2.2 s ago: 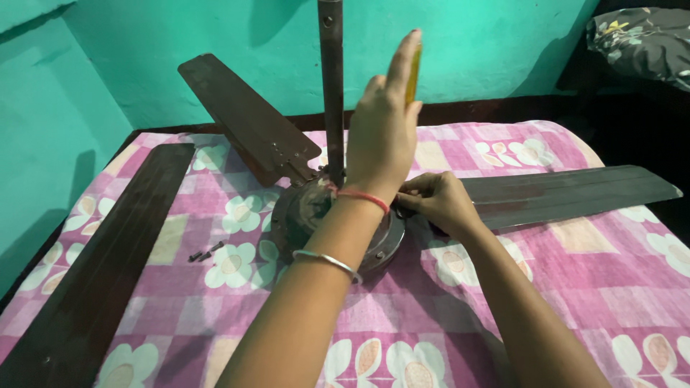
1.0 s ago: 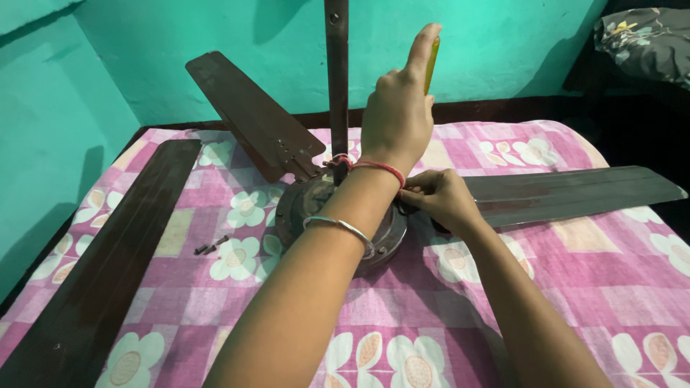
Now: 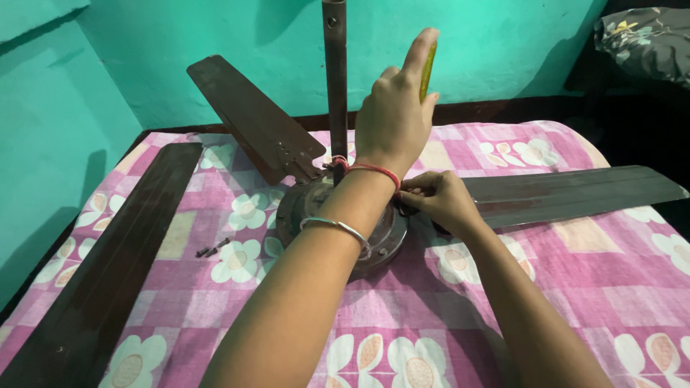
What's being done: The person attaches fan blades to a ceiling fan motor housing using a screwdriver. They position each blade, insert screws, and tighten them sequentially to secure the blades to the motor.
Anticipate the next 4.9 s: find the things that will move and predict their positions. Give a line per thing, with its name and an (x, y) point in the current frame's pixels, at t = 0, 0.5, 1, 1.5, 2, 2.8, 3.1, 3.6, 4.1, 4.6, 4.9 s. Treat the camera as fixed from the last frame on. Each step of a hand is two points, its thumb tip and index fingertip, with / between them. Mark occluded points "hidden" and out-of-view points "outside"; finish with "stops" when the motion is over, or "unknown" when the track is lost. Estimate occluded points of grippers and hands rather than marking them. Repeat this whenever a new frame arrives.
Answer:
left hand: (430, 95)/(429, 30) (430, 92)/(429, 25) (424, 92)/(427, 24) (423, 95)/(424, 28) (425, 97)/(430, 30) (427, 99)/(437, 32) (417, 92)/(430, 25) (428, 95)/(426, 28) (433, 90)/(434, 30) (439, 90)/(445, 27) (438, 96)/(443, 29)

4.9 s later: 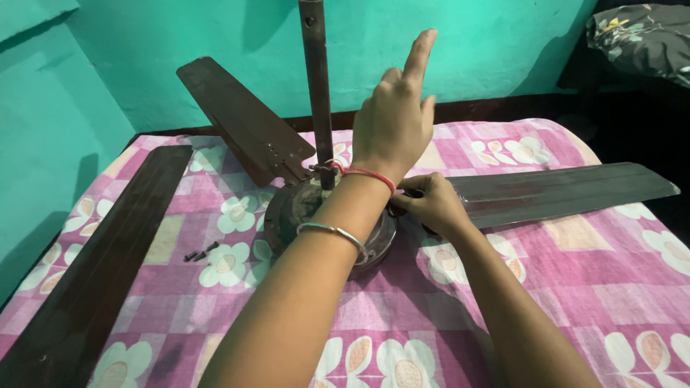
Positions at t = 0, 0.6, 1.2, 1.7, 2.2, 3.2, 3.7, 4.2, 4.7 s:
yellow-handled screwdriver: (420, 72) (420, 70) (408, 63) (422, 72) (425, 75) (422, 74) (417, 72) (404, 79) (413, 70)
glossy brown fan blade: (548, 195) (548, 195) (548, 196) (548, 193) (543, 193) (560, 172) stops
left hand: (426, 98)/(427, 30) (421, 89)/(425, 25) (406, 93)/(404, 30) (418, 95)/(427, 29) (420, 98)/(430, 30) (417, 95)/(426, 28) (426, 89)/(422, 30) (416, 90)/(410, 33) (420, 87)/(415, 34)
right hand: (392, 197)/(392, 189) (391, 197)/(387, 188) (393, 197)/(387, 188) (392, 197)/(392, 187) (515, 196)/(585, 188) (508, 188)/(509, 184) (504, 188)/(517, 180) (502, 189)/(513, 182) (500, 190)/(519, 181)

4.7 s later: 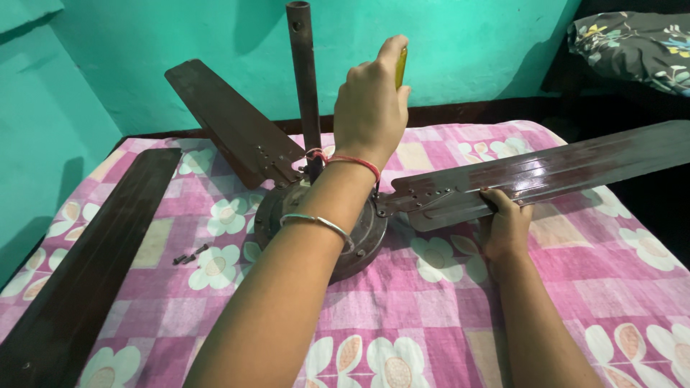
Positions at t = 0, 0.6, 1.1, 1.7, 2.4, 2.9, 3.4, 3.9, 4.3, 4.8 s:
left hand: (407, 90)/(401, 39) (404, 88)/(405, 35) (396, 91)/(387, 34) (413, 87)/(408, 44) (404, 85)/(398, 34) (401, 92)/(397, 43) (401, 87)/(392, 39) (404, 84)/(400, 34) (404, 83)/(401, 33) (405, 79)/(402, 27)

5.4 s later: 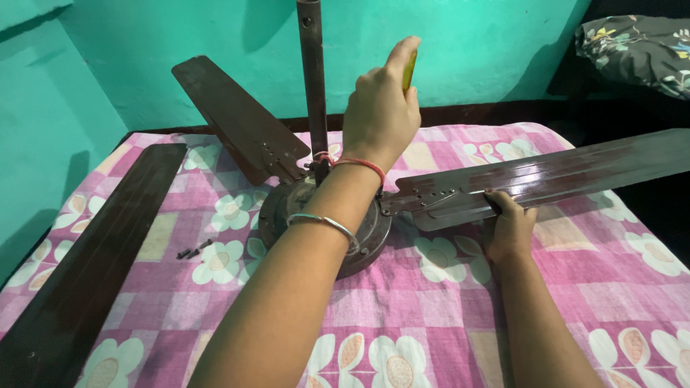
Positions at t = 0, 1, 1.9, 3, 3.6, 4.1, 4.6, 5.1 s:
yellow-handled screwdriver: (409, 75) (406, 73) (412, 67) (410, 76) (416, 75) (414, 74) (425, 78) (416, 76)
left hand: (415, 91)/(414, 37) (406, 92)/(406, 37) (406, 92)/(409, 34) (416, 92)/(418, 46) (419, 93)/(423, 36) (411, 97)/(418, 37) (417, 109)/(421, 34) (414, 108)/(412, 38)
right hand: (492, 192)/(511, 183) (492, 193)/(511, 183) (494, 194)/(513, 184) (495, 194)/(511, 184) (493, 191)/(510, 182) (491, 189)/(485, 185) (472, 199)/(463, 202) (469, 200)/(466, 201)

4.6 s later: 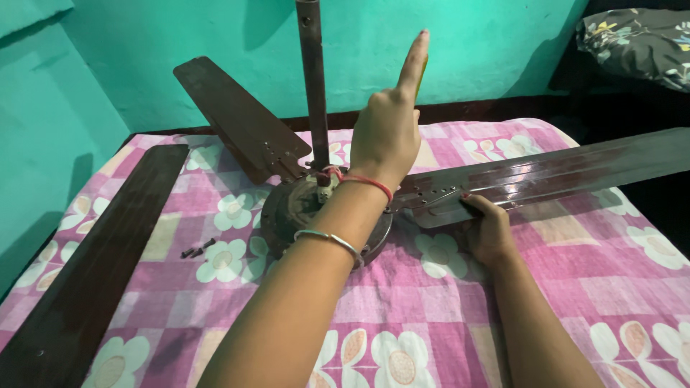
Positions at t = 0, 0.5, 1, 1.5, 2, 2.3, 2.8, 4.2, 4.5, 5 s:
yellow-handled screwdriver: (420, 78) (411, 76) (417, 77) (413, 65) (439, 98) (458, 121) (401, 293) stops
glossy brown fan blade: (547, 177) (544, 178) (543, 176) (541, 175) (547, 177) (551, 178) (552, 174) (557, 174) (471, 197) (471, 197)
left hand: (413, 108)/(416, 34) (410, 108)/(407, 38) (410, 106)/(418, 37) (393, 104)/(411, 33) (421, 111)/(450, 50) (451, 147)/(452, 102) (413, 257)/(401, 232) (401, 244)/(387, 200) (349, 229)/(341, 196) (184, 223)/(183, 214)
right hand: (470, 196)/(461, 199) (467, 197)/(465, 198) (466, 193)/(463, 194) (468, 198)/(467, 194) (466, 199)/(464, 192) (473, 194)/(461, 192) (476, 189)/(465, 187) (481, 189)/(538, 192) (452, 189)/(515, 153) (243, 238)/(220, 203)

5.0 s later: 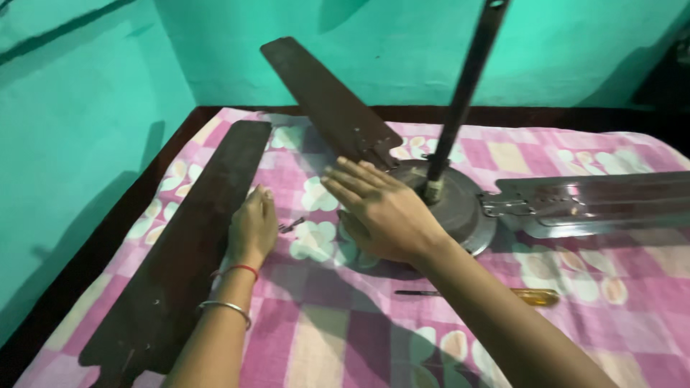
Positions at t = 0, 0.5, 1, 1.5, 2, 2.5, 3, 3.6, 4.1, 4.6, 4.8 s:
yellow-handled screwdriver: (523, 296) (523, 296) (523, 296) (523, 296) (523, 296) (517, 292) (521, 291) (504, 280) stops
small dark screw: (296, 223) (294, 225) (294, 224) (306, 215) (480, 199) (490, 198) (485, 201) stops
left hand: (268, 195)/(264, 187) (264, 212)/(264, 191) (289, 235)/(290, 226) (305, 214)/(306, 208) (412, 274)/(409, 263) (498, 314)/(491, 298) (488, 302)/(493, 296) (474, 292)/(477, 287) (476, 294)/(479, 289) (476, 293)/(479, 288) (479, 292)/(484, 279)
right hand: (345, 217)/(329, 180) (306, 228)/(298, 224) (303, 229)/(302, 222) (319, 228)/(312, 215) (490, 207)/(488, 193) (501, 207)/(500, 191) (492, 207)/(492, 197) stops

